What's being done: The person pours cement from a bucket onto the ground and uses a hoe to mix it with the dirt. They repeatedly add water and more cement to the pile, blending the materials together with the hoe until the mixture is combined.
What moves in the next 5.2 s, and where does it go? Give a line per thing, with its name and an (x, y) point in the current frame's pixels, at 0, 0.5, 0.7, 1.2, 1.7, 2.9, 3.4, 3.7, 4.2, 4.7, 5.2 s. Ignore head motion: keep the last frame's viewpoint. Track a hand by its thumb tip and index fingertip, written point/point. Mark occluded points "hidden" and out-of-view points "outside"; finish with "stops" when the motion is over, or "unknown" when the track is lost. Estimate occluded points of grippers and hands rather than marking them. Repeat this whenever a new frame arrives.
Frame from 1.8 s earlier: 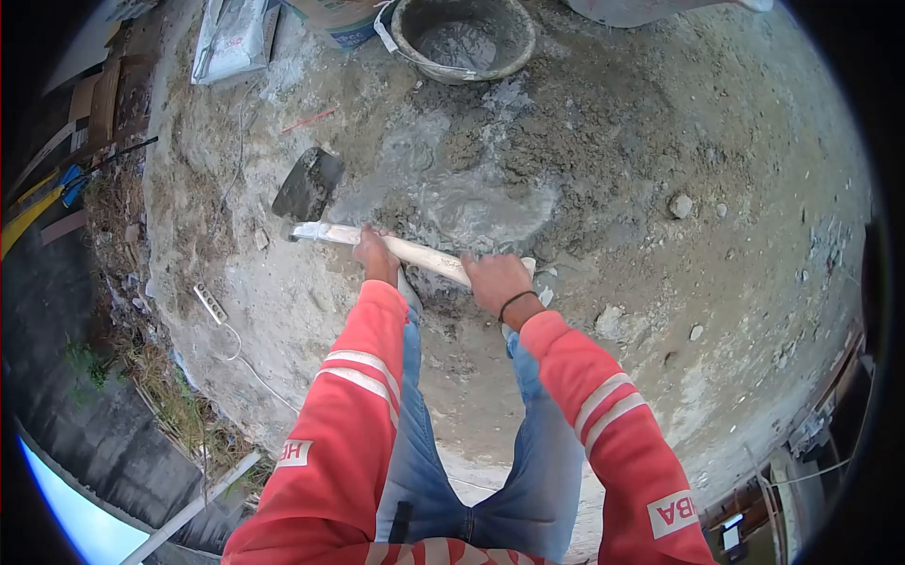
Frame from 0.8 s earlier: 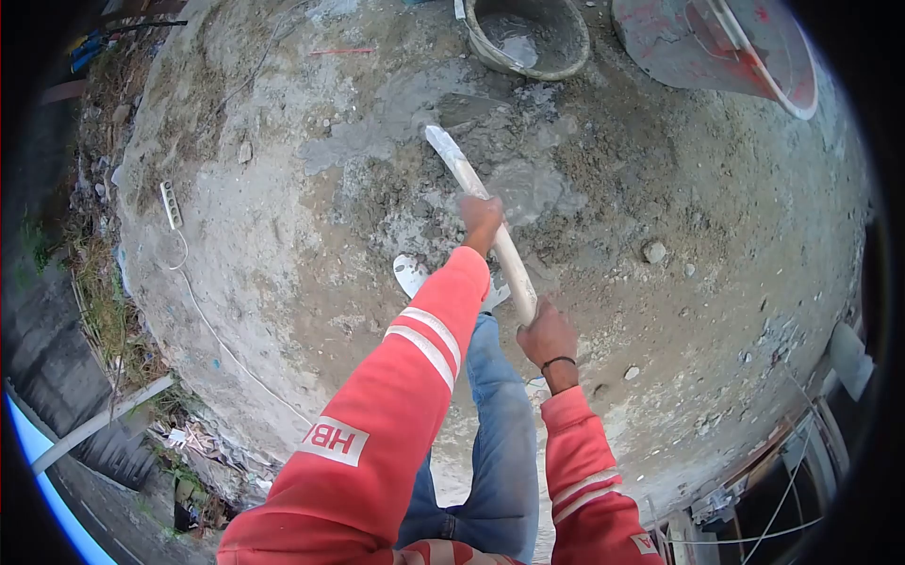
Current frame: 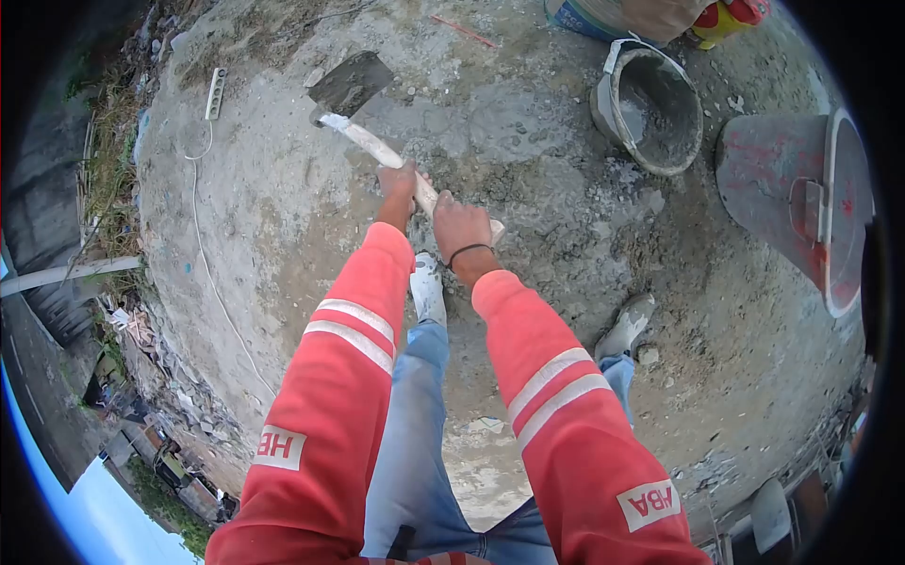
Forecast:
wooden-handled hoe: (389, 158) (528, 262) (573, 301) (577, 171) (562, 316) (352, 246) (510, 269) (591, 288) (517, 149) (556, 242) (584, 279)
left hand: (415, 154)/(403, 156) (535, 251)/(528, 257) (590, 299)/(587, 304) (603, 186)/(579, 181) (588, 345)/(573, 337) (380, 244)/(376, 249) (508, 253)/(510, 258) (611, 277)/(609, 281) (541, 159)/(516, 159) (574, 252)/(571, 256) (592, 250)/(588, 261)
right hand: (445, 218)/(448, 199) (605, 331)/(606, 314) (653, 420)/(662, 382) (608, 331)/(620, 305) (583, 467)/(600, 446) (453, 337)/(449, 293) (609, 311)/(606, 292) (723, 359)/(714, 322) (564, 280)/(584, 247) (599, 382)/(606, 381) (710, 376)/(697, 353)

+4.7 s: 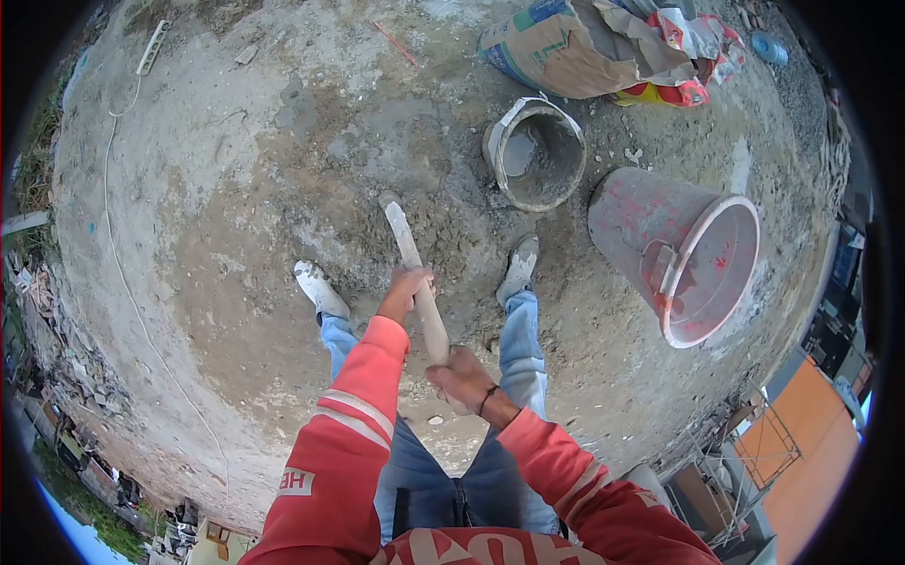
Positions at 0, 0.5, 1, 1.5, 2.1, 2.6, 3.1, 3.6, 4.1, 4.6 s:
wooden-handled hoe: (414, 268) (435, 294) (412, 335) (426, 344) (459, 326) (579, 228) (489, 269) (432, 297) (471, 225) (461, 291)
small black cement-stained bucket: (536, 155) (536, 155) (530, 153) (582, 289) (578, 299) stops
left hand: (431, 272)/(428, 273) (444, 274)/(440, 281) (384, 290)/(388, 298) (403, 297)/(407, 308) (446, 278)/(447, 286) (582, 274)/(570, 275) (452, 353)/(442, 338) (350, 389)/(348, 366) (462, 329)/(450, 315) (451, 289)/(451, 291)
right hand: (430, 374)/(437, 374) (536, 376)/(528, 357) (563, 189)/(545, 194) (603, 339)/(591, 333) (564, 344)/(579, 341) (569, 206)/(571, 213) (482, 263)/(483, 268) (400, 301)/(407, 304) (462, 218)/(461, 228) (461, 337)/(473, 323)

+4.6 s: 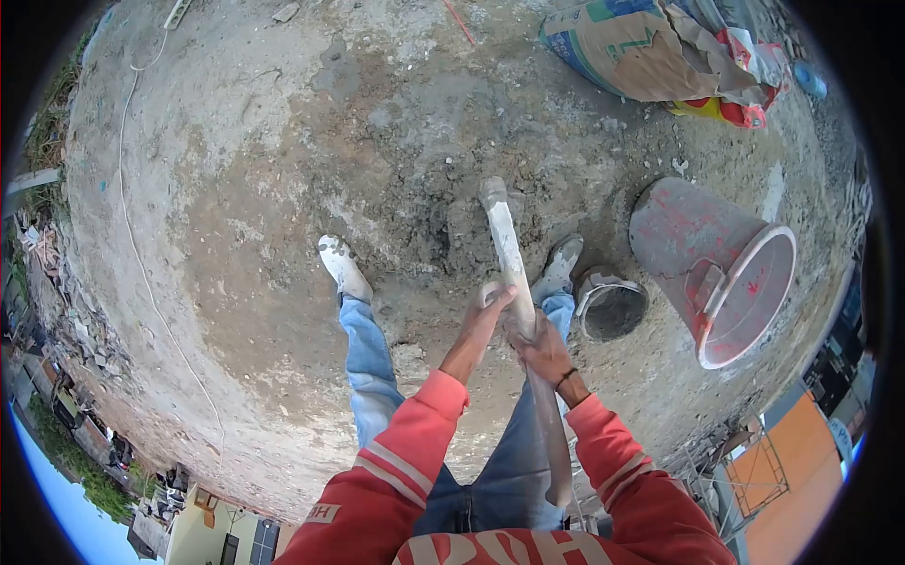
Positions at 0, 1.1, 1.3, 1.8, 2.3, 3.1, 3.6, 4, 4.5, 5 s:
wooden-handled hoe: (518, 290) (350, 278) (400, 285) (332, 227) (450, 276) (379, 190) (445, 247) (483, 257) (494, 257) (523, 306)
left hand: (510, 287)/(504, 288) (365, 256)/(366, 262) (418, 272)/(417, 281) (344, 224)/(335, 225) (475, 275)/(472, 280) (364, 151)/(363, 160) (462, 248)/(460, 253) (525, 268)/(517, 274) (496, 267)/(485, 264) (532, 274)/(521, 280)
right hand: (513, 339)/(524, 325) (397, 358)/(410, 331) (502, 373)/(507, 339) (474, 344)/(482, 319) (458, 368)/(467, 372) (490, 298)/(493, 261) (503, 357)/(514, 324) (549, 380)/(562, 352) (470, 355)/(471, 364) (584, 424)/(592, 408)

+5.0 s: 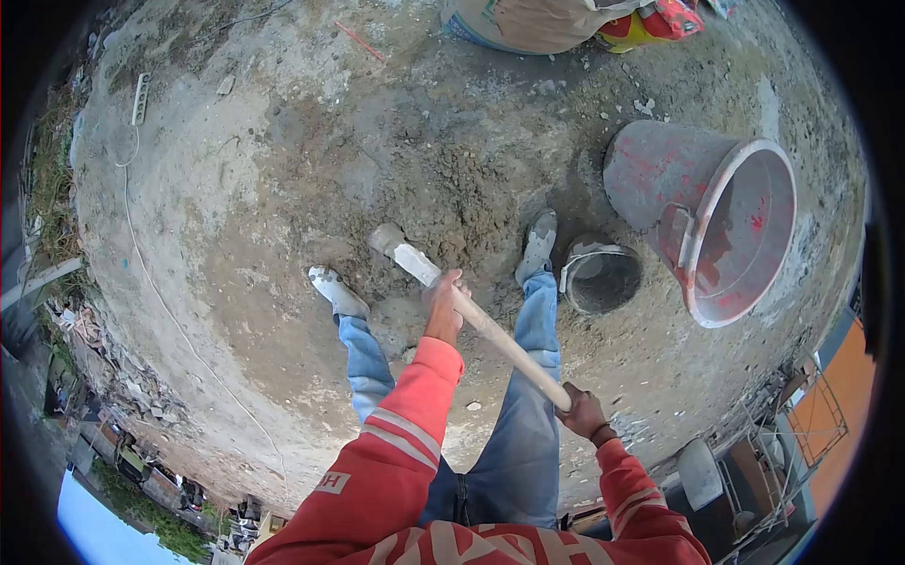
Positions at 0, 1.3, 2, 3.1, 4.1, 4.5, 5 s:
wooden-handled hoe: (460, 301) (468, 301) (393, 297) (319, 285) (284, 340) (386, 323) (437, 299)
left hand: (459, 269)/(451, 276) (472, 275)/(466, 280) (412, 287)/(409, 293) (338, 272)/(337, 278) (290, 321)/(289, 325) (406, 301)/(406, 305) (411, 283)/(410, 289)
right hand: (556, 410)/(563, 392) (564, 400)/(569, 386) (397, 379)/(411, 372) (356, 366)/(368, 347) (353, 382)/(352, 358) (421, 386)/(431, 363) (590, 315)/(585, 291)

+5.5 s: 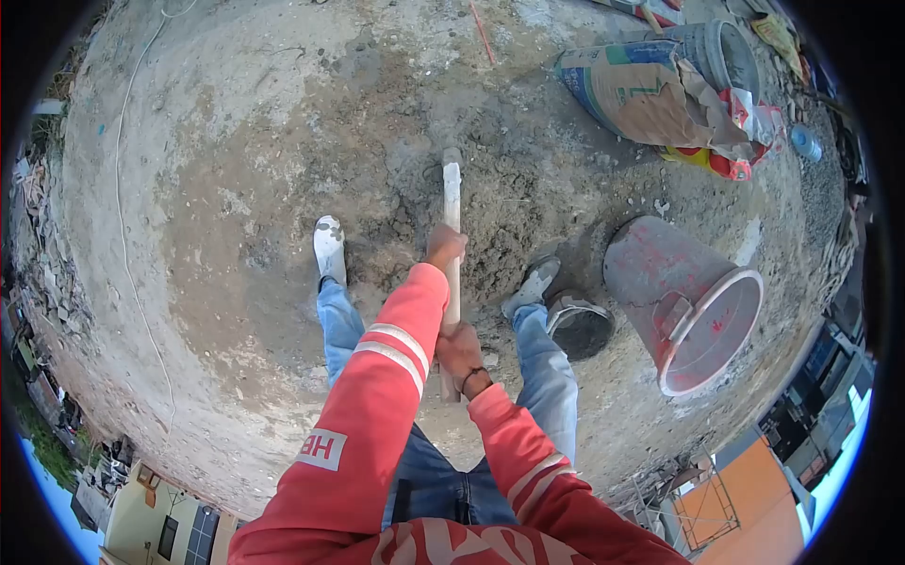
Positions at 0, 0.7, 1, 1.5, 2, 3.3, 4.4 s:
wooden-handled hoe: (452, 240) (514, 332) (504, 319) (528, 176) (499, 278) (402, 163) (505, 283)
left hand: (462, 237)/(459, 239) (516, 305)/(509, 308) (507, 292)/(503, 296) (549, 153)/(533, 147) (500, 266)/(493, 271) (411, 143)/(405, 143) (504, 270)/(495, 270)
right hand: (431, 332)/(446, 329) (606, 389)/(609, 373) (577, 436)/(581, 417) (495, 318)/(507, 306) (502, 394)/(504, 393) (438, 296)/(453, 277) (499, 392)/(500, 393)

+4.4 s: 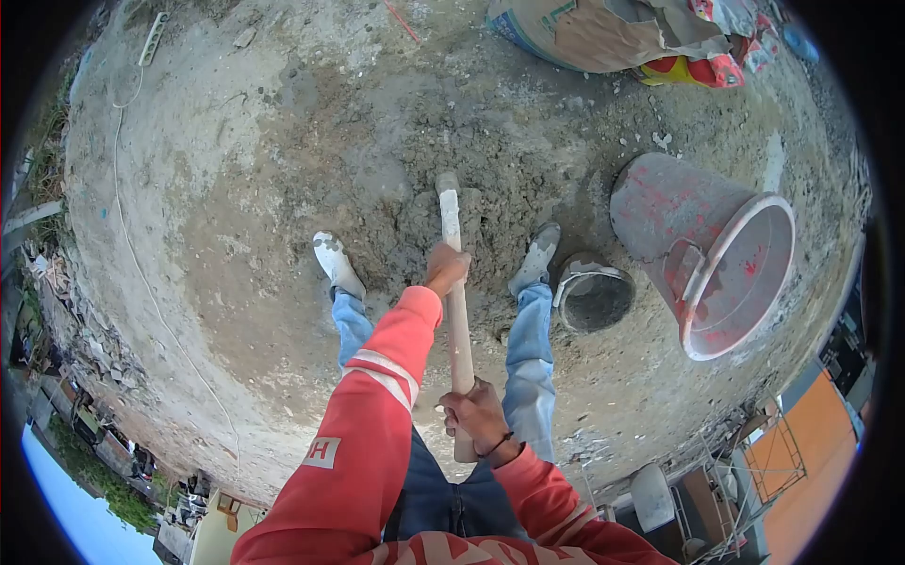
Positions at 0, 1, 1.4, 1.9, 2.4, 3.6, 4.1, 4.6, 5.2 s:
wooden-handled hoe: (455, 275) (428, 281) (413, 156) (433, 290) (411, 301) (375, 218) (356, 247) stops
small black cement-stained bucket: (594, 295) (594, 295) (594, 295) (594, 295) (594, 295) hidden (686, 463) (770, 328) (719, 237)
left hand: (467, 257)/(459, 259) (438, 264)/(432, 268) (422, 145)/(412, 144) (443, 280)/(439, 281) (380, 269)/(368, 271) (486, 313)/(486, 272) (528, 363)/(524, 335) (506, 397)/(493, 380) (496, 409)/(482, 392)
right hand: (446, 399)/(451, 399) (436, 400)/(443, 390) (428, 307)/(443, 293) (432, 424)/(443, 420) (524, 356)/(529, 335) (606, 322)/(614, 311) (714, 487)/(708, 485) (785, 361)/(782, 362) (726, 256)/(722, 260)

